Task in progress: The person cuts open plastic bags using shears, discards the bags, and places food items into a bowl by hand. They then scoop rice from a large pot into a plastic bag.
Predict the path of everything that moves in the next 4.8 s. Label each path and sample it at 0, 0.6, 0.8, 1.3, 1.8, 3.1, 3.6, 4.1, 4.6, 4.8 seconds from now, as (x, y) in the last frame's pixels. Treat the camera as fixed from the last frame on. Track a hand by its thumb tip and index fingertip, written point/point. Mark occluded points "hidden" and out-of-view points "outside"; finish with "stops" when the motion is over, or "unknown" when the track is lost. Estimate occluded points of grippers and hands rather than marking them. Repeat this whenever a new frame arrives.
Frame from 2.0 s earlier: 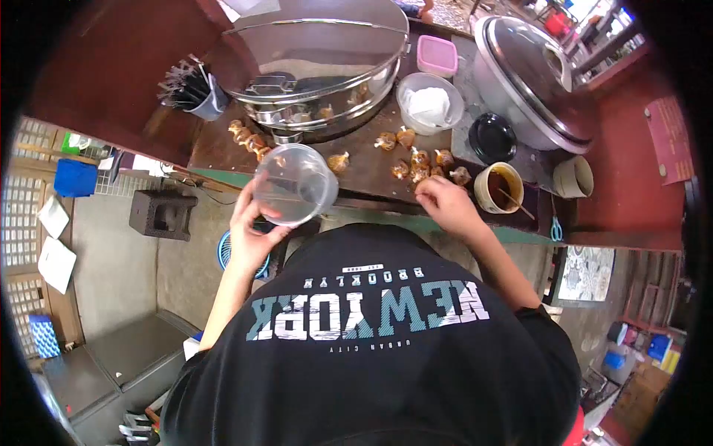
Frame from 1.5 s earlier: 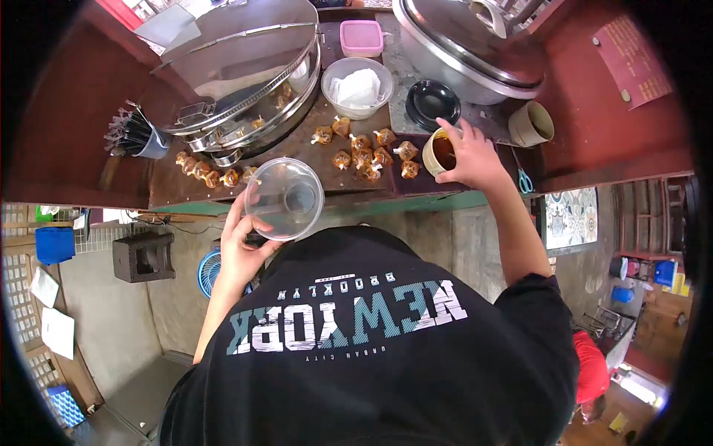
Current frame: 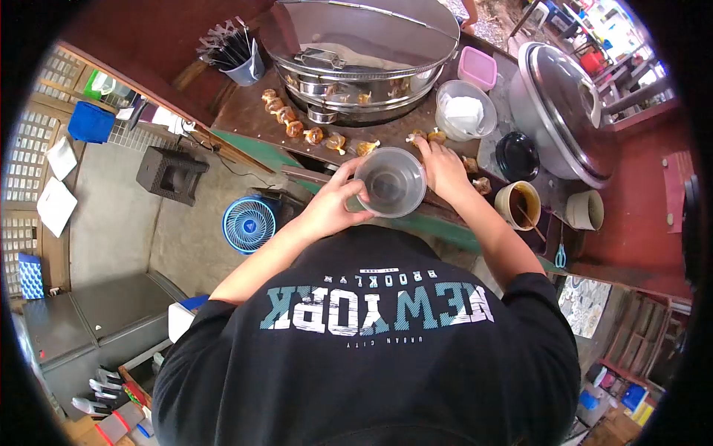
clear plastic cup: (390, 182) (396, 177) (399, 173) (407, 173) stops
pair of small tied sauce packets: (419, 140) (436, 142) (444, 143) (417, 167) (394, 187) (397, 189) (398, 189) (404, 187) stops
left hand: (372, 214)/(361, 201) (377, 210)/(368, 195) (381, 202)/(372, 187) (386, 200)/(380, 187) (387, 202)/(381, 189) (386, 203)/(377, 190) (386, 202)/(378, 189) stops
right hand: (426, 167)/(419, 139) (415, 155)/(415, 140) (443, 155)/(435, 134) (407, 192)/(396, 185) (399, 189)/(393, 182) (407, 185)/(408, 182) (410, 187)/(413, 184) (441, 186)/(446, 162) (440, 196)/(453, 172) (442, 188)/(455, 177)

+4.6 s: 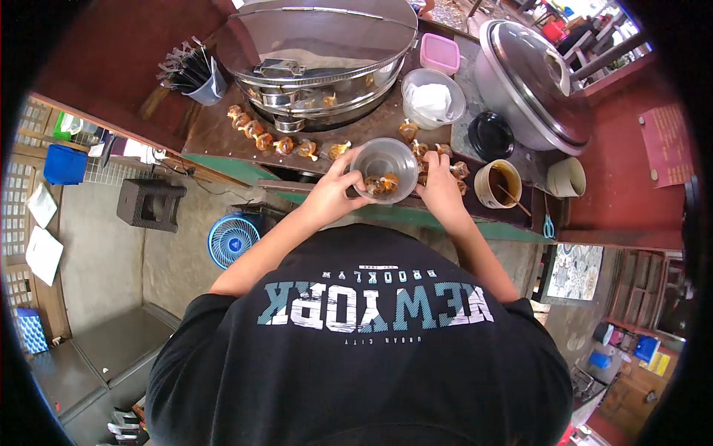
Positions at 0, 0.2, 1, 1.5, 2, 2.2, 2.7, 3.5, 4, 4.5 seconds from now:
pair of small tied sauce packets: (442, 153) (442, 153) (430, 158) (417, 163) (387, 171) (378, 174) (379, 170) (389, 171) (388, 170) hidden
pair of small tied sauce packets: (420, 152) (420, 152) (420, 152) (420, 152) (420, 152) (420, 152) (420, 152) (420, 152) (423, 149) (392, 169)
right hand: (418, 187)/(428, 161) (419, 179)/(431, 166) (443, 150)/(441, 144) (418, 173)/(414, 153) (382, 178)/(380, 170) (390, 178)/(391, 170) (393, 178)/(393, 167) (423, 151)/(424, 137) (419, 158)/(423, 141) (392, 178)/(388, 157)

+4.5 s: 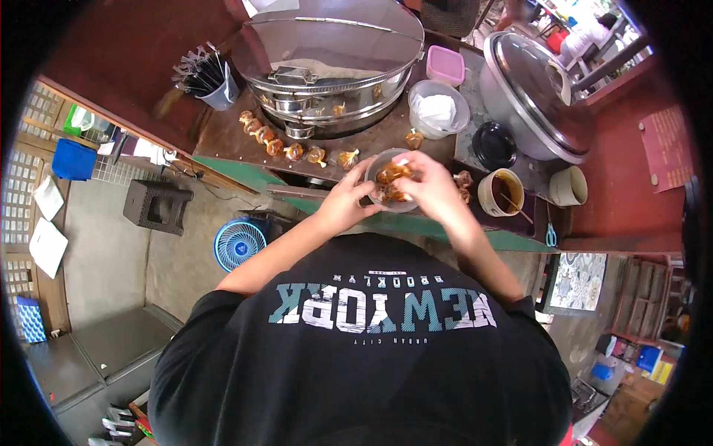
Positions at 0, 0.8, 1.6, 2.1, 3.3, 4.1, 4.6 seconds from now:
clear plastic cup: (394, 180) (399, 181) (392, 183) (399, 179) (397, 173) (397, 169) (403, 165)
pair of small tied sauce packets: (399, 172) (381, 183) (382, 182) hidden hidden hidden hidden
left hand: (379, 208)/(370, 197) (378, 211)/(370, 200) (378, 214)/(370, 200) (377, 212)/(370, 201) (382, 206)/(373, 190) (381, 200)/(372, 187) (386, 196)/(380, 183)
right hand: (398, 184)/(395, 164) (377, 194)/(381, 183) (401, 182)/(398, 170) (387, 183)/(387, 173) (385, 179)/(384, 172) (393, 179)/(391, 174) (393, 177)/(390, 164)

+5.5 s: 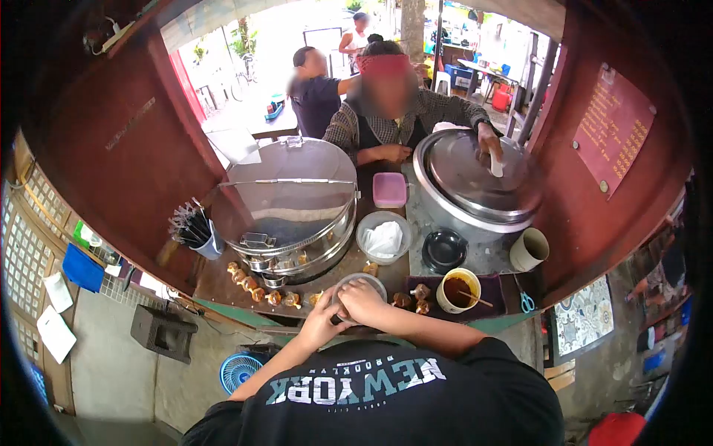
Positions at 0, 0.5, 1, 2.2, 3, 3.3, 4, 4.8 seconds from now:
small tied sauce packet: (401, 300) (401, 300) (401, 300) (401, 300) (401, 268) (362, 284) (351, 305) (354, 295)
right hand: (346, 309)/(347, 301) (345, 312)/(348, 308) (358, 302)/(358, 294) (423, 258)/(424, 255) (387, 276)/(390, 262) (354, 293)/(353, 282) (352, 304)/(353, 296) (419, 296)/(421, 294)

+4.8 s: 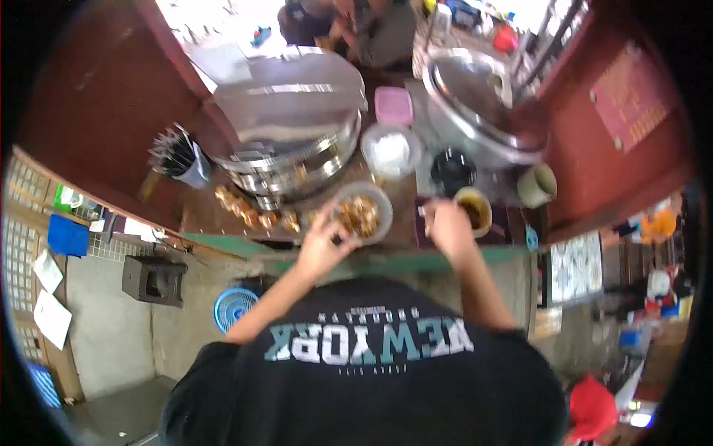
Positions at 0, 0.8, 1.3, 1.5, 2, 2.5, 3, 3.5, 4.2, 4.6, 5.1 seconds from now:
clear plastic cup: (361, 214) (366, 213) (360, 218) (354, 219) (354, 216) (354, 216) (344, 218) (339, 223) (360, 214) (359, 214) (211, 223)
pair of small tied sauce packets: (356, 216) (360, 217) (353, 221) (350, 222) (350, 220) (345, 219) (339, 218) (335, 225) hidden hidden (214, 229)
small tied sauce packet: (361, 212) (360, 212) (354, 216) (352, 217) (352, 215) (346, 215) (340, 214) (337, 221) hidden hidden (212, 227)
small tied sauce packet: hidden (405, 206) (351, 224) (351, 224) (350, 223) (345, 222) (339, 221) (336, 228) hidden hidden (213, 230)
small tied sauce packet: (429, 211) (429, 211) (429, 211) (426, 207) (416, 194) (348, 216) (344, 216) (340, 222) hidden hidden (214, 226)
small tied sauce packet: (374, 183) (374, 183) (374, 183) (374, 183) (374, 183) (374, 183) (374, 183) (373, 190) (371, 204) (363, 215) (217, 225)
left hand: (355, 243)/(340, 237) (358, 243)/(343, 235) (351, 248)/(339, 240) (345, 249)/(331, 243) (346, 246)/(331, 240) (343, 246)/(328, 241) (335, 246)/(323, 241) (331, 254)/(318, 248) (351, 245)/(336, 238) (352, 246)/(339, 238) (218, 250)/(203, 254)
right hand: (431, 215)/(433, 213) (400, 215)/(400, 198) (361, 228)/(358, 216) (415, 205)/(414, 196) (415, 197)/(414, 186) (364, 228)/(358, 219) (382, 187)/(385, 187) (368, 197)/(372, 177) (368, 211)/(367, 197) (366, 217)/(368, 210) (326, 211)/(327, 207)

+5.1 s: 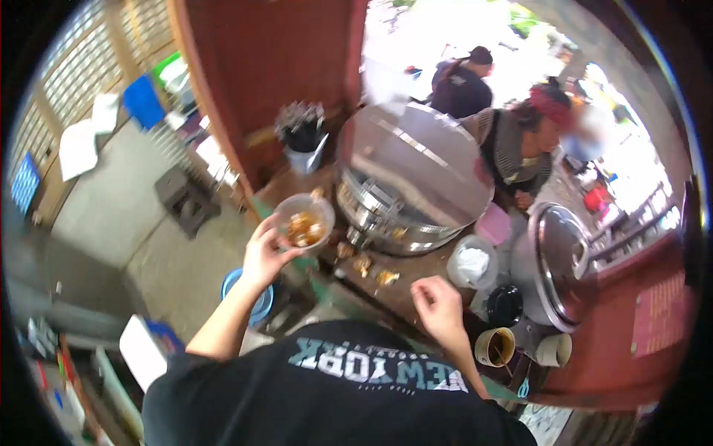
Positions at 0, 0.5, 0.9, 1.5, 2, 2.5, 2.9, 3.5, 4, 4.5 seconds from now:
clear plastic cup: (303, 222) (278, 182) stops
pair of small tied sauce packets: (303, 230) (277, 185) (276, 177) stops
small tied sauce packet: (304, 227) (279, 183) (278, 176) stops
small tied sauce packet: (303, 231) (277, 184) (277, 176) stops
small tied sauce packet: (306, 229) (279, 183) (279, 176) stops
small tied sauce packet: (311, 231) (282, 185) (281, 178) stops
left hand: (299, 253)/(283, 246) (278, 198)/(265, 191) (274, 192)/(264, 178) (359, 299)/(365, 287) (393, 288)/(387, 282) (373, 310)/(364, 305) (362, 303)/(356, 300) (351, 315)/(343, 312) (382, 320)/(374, 316) (470, 278)/(464, 267)
right hand: (417, 291)/(419, 288) (377, 288)/(380, 286) (374, 289)/(376, 287) (509, 366)/(511, 366) outside (657, 315)/(667, 322) (612, 253)/(613, 267) (588, 245)/(592, 247) (472, 270)/(480, 262) (484, 261)/(487, 265)

